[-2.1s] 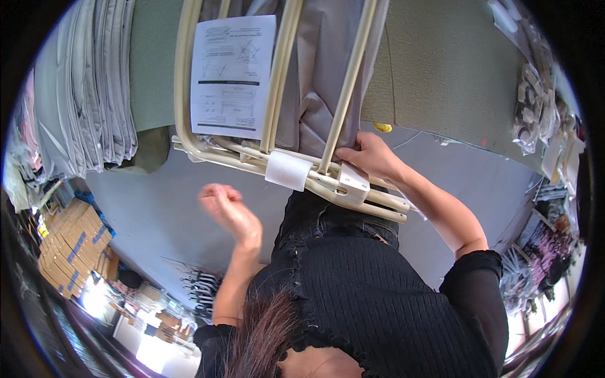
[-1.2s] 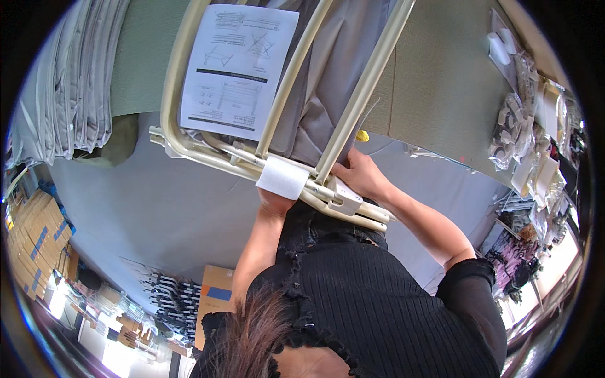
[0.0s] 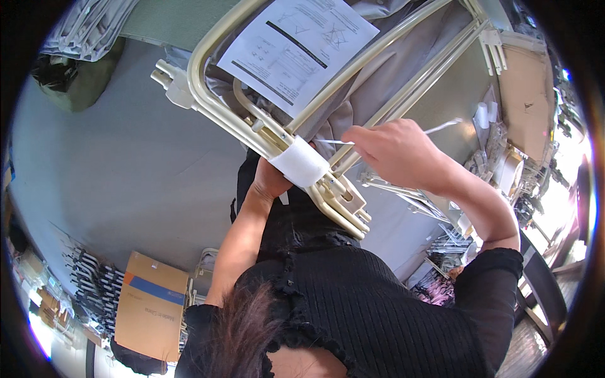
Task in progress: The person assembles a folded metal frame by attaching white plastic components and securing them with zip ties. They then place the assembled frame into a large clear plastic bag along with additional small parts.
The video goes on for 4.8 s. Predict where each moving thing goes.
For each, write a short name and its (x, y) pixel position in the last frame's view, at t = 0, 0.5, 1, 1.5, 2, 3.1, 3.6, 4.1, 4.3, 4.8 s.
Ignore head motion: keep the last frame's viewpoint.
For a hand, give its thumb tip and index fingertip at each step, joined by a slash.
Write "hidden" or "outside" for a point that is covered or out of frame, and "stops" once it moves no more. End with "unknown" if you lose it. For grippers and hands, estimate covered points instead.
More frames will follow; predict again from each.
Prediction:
white zip tie: (352, 143) (346, 138) (379, 121) (376, 119) (327, 132) (288, 184) (287, 181) (289, 179) (291, 179) (293, 183)
white foam sleeve: (300, 163) (308, 159) (312, 159) (310, 157) (297, 155) stops
left hand: (293, 155)/(304, 142) (284, 165)/(301, 156) (282, 162)/(290, 149) (293, 149)/(299, 143) (281, 161)/(285, 160) (285, 182)/(283, 183) (283, 182)/(285, 178) (284, 181)/(289, 176) (286, 181)/(292, 176) (290, 181)/(293, 178)
right hand: (363, 148)/(355, 141) (345, 145)/(338, 140) (337, 146)/(331, 143) (323, 144)/(323, 140) (361, 135)/(362, 133) (294, 181)/(291, 177) (291, 179)/(293, 173) (291, 179)/(295, 172) (292, 179)/(296, 172) (295, 182)/(302, 174)

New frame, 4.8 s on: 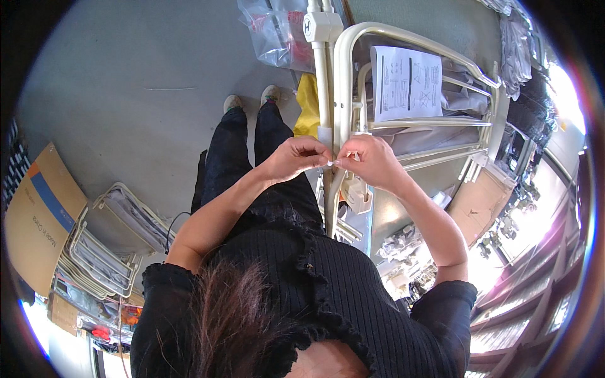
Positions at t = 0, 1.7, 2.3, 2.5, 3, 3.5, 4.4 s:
white zip tie: (330, 163) (332, 163) (363, 162) (376, 150) (379, 145) (372, 152) (336, 162)
left hand: (325, 160)/(328, 159) (326, 164)/(330, 163) (312, 160)/(314, 153) (298, 151)/(299, 143) (301, 147)/(300, 141) (304, 161)/(298, 160) (327, 161)/(329, 160)
right hand: (340, 163)/(345, 161) (341, 163)/(344, 161) (366, 165)/(369, 156) (390, 159)/(387, 150) (407, 139)/(403, 139) (380, 155)/(381, 150) (346, 162)/(343, 157)

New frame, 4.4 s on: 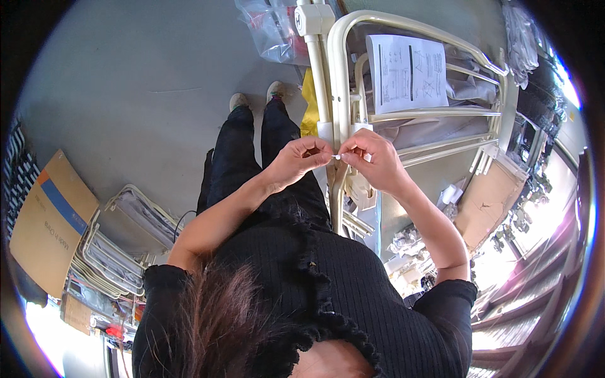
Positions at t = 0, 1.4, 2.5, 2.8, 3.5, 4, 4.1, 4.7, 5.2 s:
white zip tie: (337, 157) (337, 158) (324, 150) (321, 148) (362, 141) (350, 139) (347, 138) (333, 145) (324, 156)
white foam sleeve: (361, 130) (361, 130) (361, 130) (361, 130) (371, 146) (368, 149) (366, 147) (355, 144) (351, 145)
left hand: (328, 156)/(331, 155) (331, 157)/(335, 156) (322, 154)/(319, 152) (312, 149)/(308, 149) (357, 144)/(347, 134) (343, 137)/(327, 135) (340, 135)/(325, 133) (328, 133)/(317, 128) (320, 150)/(315, 158)
right hand: (348, 157)/(344, 152) (345, 157)/(345, 154) (335, 148)/(338, 146) (345, 157)/(343, 149) (353, 165)/(362, 153) (343, 178)/(341, 168) (340, 177)/(339, 168) (333, 146)/(362, 125) (333, 149)/(367, 125)

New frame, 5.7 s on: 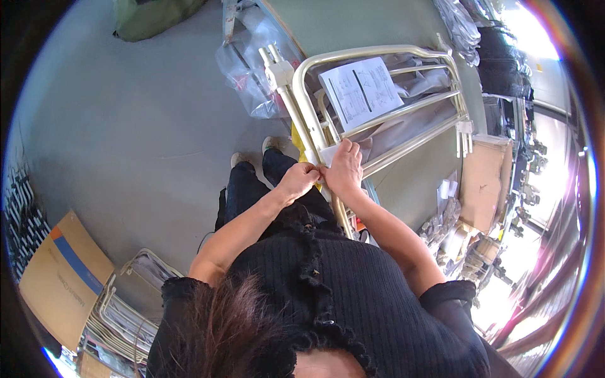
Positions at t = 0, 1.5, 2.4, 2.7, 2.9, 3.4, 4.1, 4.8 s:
folded cream metal frame with gray fabric: (380, 118) (397, 120) (391, 91) (405, 89) (403, 107) (407, 125) (400, 113) (400, 113)
white zip tie: (320, 170) (308, 159) (229, 110) (261, 118) (276, 117) stops
white foam sleeve: (329, 155) (331, 150) (339, 123) stops
white foam sleeve: (444, 194) (444, 194) (444, 194) (444, 194) (444, 194) (438, 195) (462, 161) (454, 151)
left hand: (317, 177)/(317, 181) (299, 152)/(301, 161) (249, 139)/(248, 137) (257, 115)/(240, 102) (410, 125)/(414, 106) (427, 162)/(427, 149) (460, 159)/(456, 148) (437, 146)/(442, 139)
right hand: (323, 168)/(345, 145) (313, 163)/(338, 138) (442, 162)/(452, 158) (443, 147)/(450, 147) (434, 167)/(438, 167) (435, 200)/(440, 195) (454, 163)/(445, 161) (443, 148)/(443, 149)

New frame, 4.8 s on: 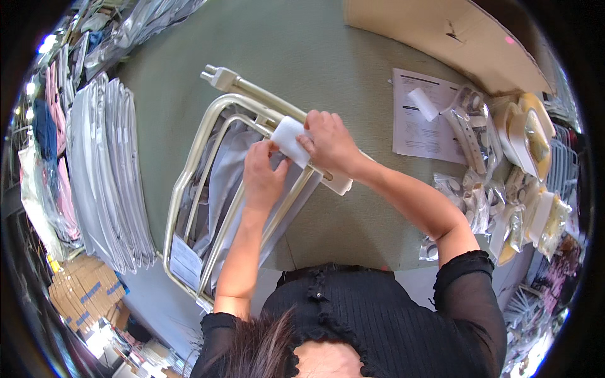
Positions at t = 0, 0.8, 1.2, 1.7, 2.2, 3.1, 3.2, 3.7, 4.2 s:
folded cream metal frame with gray fabric: (236, 184) (236, 184) (249, 184) (249, 185) (255, 184) (246, 188) stops
white foam sleeve: (292, 141) (295, 154) (295, 154) (295, 154) (295, 154) (289, 150) (290, 149) (297, 147) (302, 146)
white foam sleeve: (423, 104) (332, 113) (317, 107) (304, 123) (310, 127) stops
left hand: (285, 160)/(274, 148) (336, 122)/(318, 106) (311, 116)/(301, 99) (300, 100)/(287, 113) (308, 103)/(296, 113) (297, 162)/(277, 140) (298, 161)/(278, 137) (296, 155)/(290, 135) (287, 157)/(282, 136)
right hand: (299, 137)/(308, 126) (341, 125)/(345, 109) (326, 113)/(328, 102) (312, 125)/(311, 119) (320, 137)/(319, 128) (300, 158)/(304, 138) (301, 158)/(303, 141) (308, 142)/(308, 130) (447, 181)/(447, 178)

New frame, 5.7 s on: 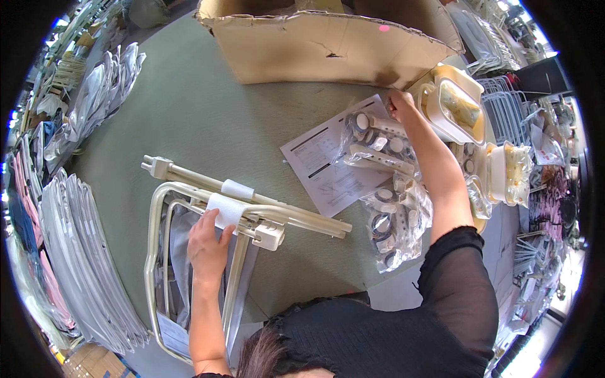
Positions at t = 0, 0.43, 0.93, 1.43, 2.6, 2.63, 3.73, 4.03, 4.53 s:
white foam sleeve: (225, 212) (220, 232) hidden hidden (203, 245) (205, 245) (228, 215) (228, 215) (231, 220)
white zip tie: hidden (346, 115) (250, 296) (273, 224) (220, 260) (228, 266) (254, 110) (252, 157) (247, 162)
left hand: (227, 229)/(214, 213) (223, 226)/(209, 213) (191, 303)/(194, 281) (225, 286)/(228, 268) (232, 239)/(223, 227) (235, 242)/(224, 228) (227, 216)/(237, 212) (230, 217)/(236, 204) (231, 225)/(237, 209)
right hand: (386, 93)/(387, 98) (344, 151)/(341, 147) (290, 300)/(285, 295) (274, 243)/(270, 236) (238, 262)/(221, 238) (240, 262)/(223, 237) (245, 122)/(244, 130) (244, 149)/(243, 156) (235, 177)/(237, 187)

